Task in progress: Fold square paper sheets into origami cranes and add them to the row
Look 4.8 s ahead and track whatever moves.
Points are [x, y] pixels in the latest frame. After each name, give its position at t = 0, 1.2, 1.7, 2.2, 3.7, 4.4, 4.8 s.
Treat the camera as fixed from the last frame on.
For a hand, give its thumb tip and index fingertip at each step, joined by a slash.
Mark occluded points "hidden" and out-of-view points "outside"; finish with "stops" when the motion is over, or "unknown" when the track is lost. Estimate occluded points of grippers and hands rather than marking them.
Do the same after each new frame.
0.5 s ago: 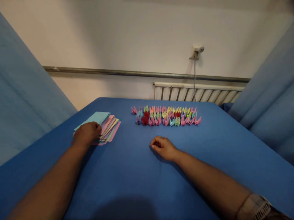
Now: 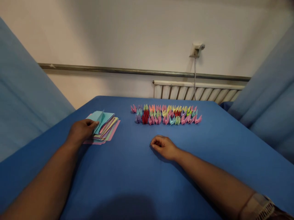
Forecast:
light blue square paper sheet: [100, 122] [155, 136] [155, 135] [144, 137] [150, 137] [145, 139] [144, 139]
left hand: [99, 123]/[96, 128] [147, 144]/[149, 148] [143, 137]/[140, 119] [137, 152]/[148, 149] [143, 147]/[149, 135] [142, 169]/[139, 146] [144, 159]/[137, 139]
right hand: [153, 146]/[152, 147] [163, 130]/[159, 128] [159, 136]/[158, 138] [155, 150]/[151, 149] [160, 139]/[159, 134] [148, 158]/[147, 142] [148, 157]/[148, 141]

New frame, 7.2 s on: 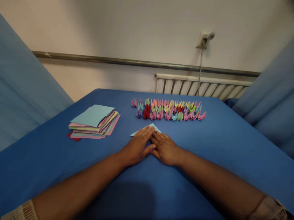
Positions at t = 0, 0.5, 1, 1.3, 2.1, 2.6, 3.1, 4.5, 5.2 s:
light blue square paper sheet: [151, 129] [150, 131] [153, 132] [153, 133] [150, 132] [157, 144] [156, 141] [154, 131] [152, 132]
left hand: [154, 146]/[154, 130] [151, 145]/[145, 129] [154, 146]/[151, 130] [149, 142]/[151, 132] [145, 136]/[149, 136] [145, 141]/[148, 145] [142, 143]/[152, 139] [154, 154]/[158, 137] [152, 152]/[150, 131]
right hand: [149, 152]/[147, 136] [149, 152]/[148, 137] [158, 138]/[155, 133] [164, 132]/[162, 133] [154, 147]/[152, 147] [160, 130]/[161, 120] [165, 134]/[159, 127] [160, 136]/[163, 130] [150, 147]/[155, 130]

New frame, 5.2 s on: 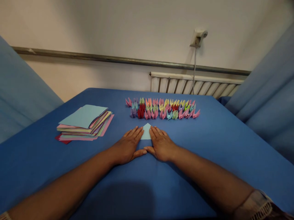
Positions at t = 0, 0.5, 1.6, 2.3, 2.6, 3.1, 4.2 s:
light blue square paper sheet: [147, 133] [148, 131] [149, 132] [147, 131] [143, 125] [145, 133] [146, 131]
left hand: [147, 152]/[144, 132] [149, 162]/[150, 138] [143, 153]/[142, 132] [140, 139]/[141, 133] [136, 128]/[135, 128] [134, 129]/[128, 112] [139, 134]/[139, 135]
right hand: [144, 148]/[150, 130] [153, 137]/[157, 126] [163, 134]/[158, 126] [154, 135]/[154, 128] [153, 133]/[154, 131] [154, 133]/[155, 122] [158, 138]/[155, 133]

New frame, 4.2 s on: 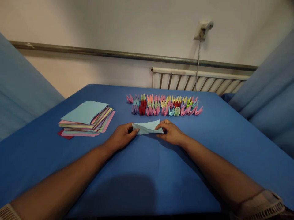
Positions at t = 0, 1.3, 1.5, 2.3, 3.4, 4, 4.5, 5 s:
left hand: [140, 130]/[140, 131] [150, 146]/[144, 124] [153, 148]/[150, 127] [139, 151]/[142, 135] [135, 135]/[141, 134] [139, 135]/[139, 133] [139, 129]/[135, 116] [150, 153]/[147, 131]
right hand: [159, 135]/[156, 130] [148, 139]/[152, 124] [148, 140]/[149, 125] [163, 129]/[161, 121] [161, 125]/[156, 123] [158, 140]/[152, 131] [157, 133]/[157, 122] [145, 148]/[147, 130]

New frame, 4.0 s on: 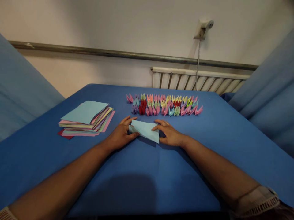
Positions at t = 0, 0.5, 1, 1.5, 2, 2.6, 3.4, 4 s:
light blue square paper sheet: [145, 131] [145, 128] [146, 129] [146, 129] [145, 129] [145, 129] [147, 116] [148, 120]
left hand: [139, 134]/[138, 133] [138, 129]/[134, 116] [150, 152]/[147, 130] [148, 149]/[146, 128] [141, 131]/[140, 121] [140, 132]/[138, 124] [142, 119]/[142, 119] [146, 122]/[146, 123]
right hand: [158, 140]/[152, 131] [157, 133]/[157, 122] [145, 148]/[146, 130] [146, 146]/[147, 129] [152, 130]/[156, 120] [151, 132]/[155, 120] [155, 119]/[156, 121] [152, 125]/[152, 124]

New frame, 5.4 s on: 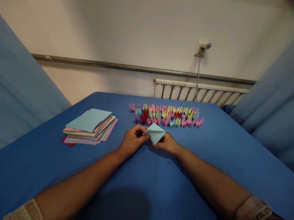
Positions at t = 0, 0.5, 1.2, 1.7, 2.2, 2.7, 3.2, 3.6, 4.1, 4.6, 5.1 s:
light blue square paper sheet: [155, 133] [155, 131] [150, 138] [150, 136] [150, 135] [154, 131] [155, 130] [155, 130] [154, 131] stops
left hand: [151, 136]/[145, 135] [150, 136]/[149, 137] [150, 132]/[146, 128] [146, 128]/[145, 134] [148, 130]/[145, 136] [150, 134]/[147, 137] [148, 134]/[152, 126] [149, 138]/[153, 131] [151, 137]/[152, 133] [151, 137]/[152, 132] [151, 138]/[152, 131]
right hand: [151, 146]/[150, 140] [153, 137]/[154, 132] [150, 140]/[150, 138] [151, 138]/[151, 139] [151, 137]/[151, 138] [154, 132]/[154, 134] [157, 132]/[157, 134] [159, 130]/[157, 133] [157, 131]/[155, 128] stops

